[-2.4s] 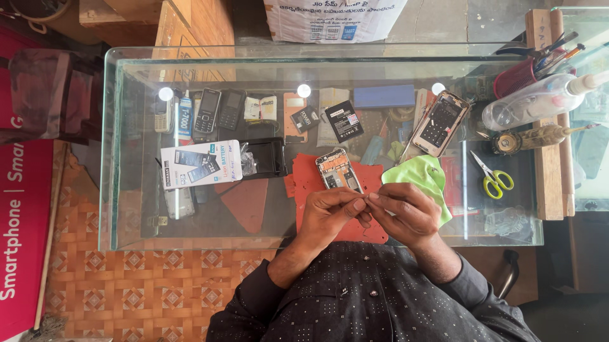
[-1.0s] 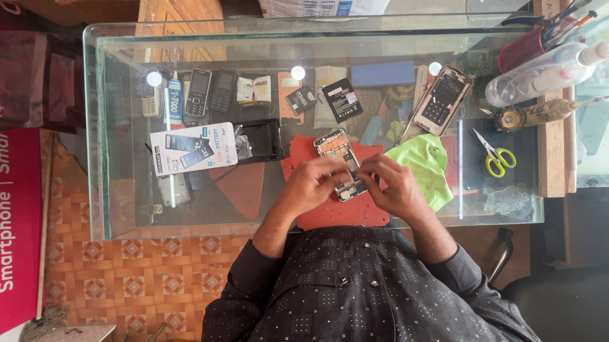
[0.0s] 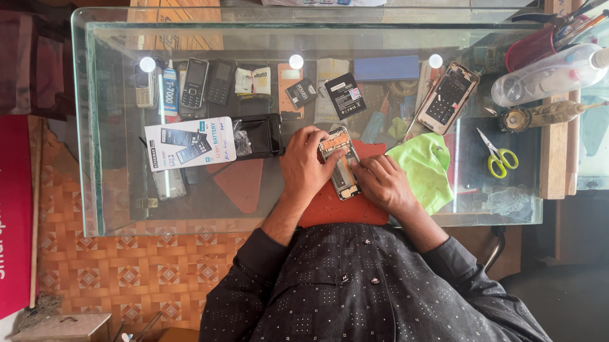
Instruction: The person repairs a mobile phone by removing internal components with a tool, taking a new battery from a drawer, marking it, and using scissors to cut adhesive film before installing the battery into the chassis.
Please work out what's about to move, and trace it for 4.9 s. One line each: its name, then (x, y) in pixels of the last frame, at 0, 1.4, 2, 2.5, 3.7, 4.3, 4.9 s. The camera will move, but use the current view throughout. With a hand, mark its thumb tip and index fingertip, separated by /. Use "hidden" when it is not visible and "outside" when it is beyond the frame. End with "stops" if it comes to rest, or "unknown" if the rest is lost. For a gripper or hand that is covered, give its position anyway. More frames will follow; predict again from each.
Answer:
left hand: (345, 151)/(326, 137) (339, 148)/(327, 136) (320, 146)/(326, 137) (318, 144)/(325, 137) (319, 142)/(324, 137) (318, 141)/(324, 138) (326, 142)/(324, 138)
right hand: (362, 175)/(353, 162) (358, 173)/(357, 163) (353, 163)/(357, 157) (352, 166)/(355, 158) (352, 169)/(354, 161) (352, 167)/(356, 160) (377, 172)/(374, 160)

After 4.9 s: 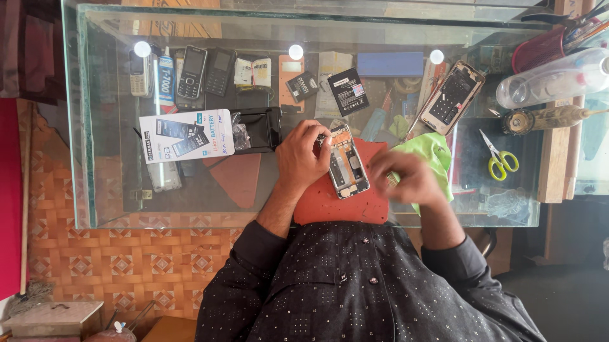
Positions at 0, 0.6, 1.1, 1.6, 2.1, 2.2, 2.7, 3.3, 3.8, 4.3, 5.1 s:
open smartphone chassis: (344, 161) (343, 160) (343, 159) (342, 158) (343, 156) (345, 153) (351, 150) (347, 147) (345, 146) (345, 150) (344, 157)
black phone battery with white label: (348, 91) (347, 88) (366, 96) (386, 144) (374, 156) (369, 157) (356, 158) (351, 156) (350, 154) (349, 157) (348, 165)
left hand: (327, 138)/(326, 135) (337, 153)/(314, 134) (331, 155)/(320, 163) (329, 153)/(321, 161) (334, 154)/(323, 134) (334, 153)/(334, 139) (335, 153)/(339, 136) (332, 152)/(335, 134) (338, 155)/(337, 131) stops
right hand: (378, 171)/(376, 159) (340, 103)/(366, 83) (367, 103)/(365, 93) (395, 137)/(386, 136) (379, 152)/(379, 134) (376, 154)/(378, 135) (366, 159)/(370, 145) (361, 161)/(369, 147) (360, 159)/(366, 139) (363, 157)/(363, 140) (365, 166)/(365, 157)

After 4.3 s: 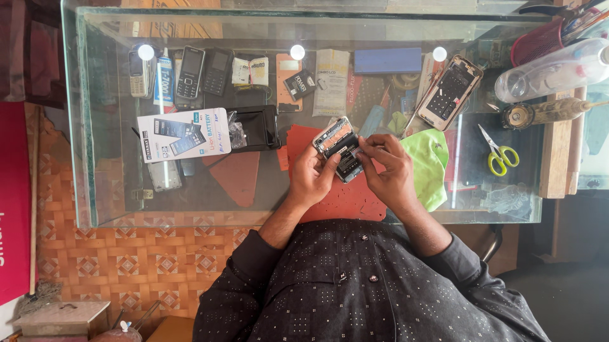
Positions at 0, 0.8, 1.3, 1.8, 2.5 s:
left hand: (338, 157)/(334, 133) (339, 156)/(334, 132) (339, 153)/(335, 133) (344, 155)/(326, 123) (356, 164)/(342, 130)
right hand: (359, 156)/(359, 139) (362, 164)/(362, 156) (365, 170)/(363, 165) (363, 166)/(369, 163) (366, 163)/(364, 173)

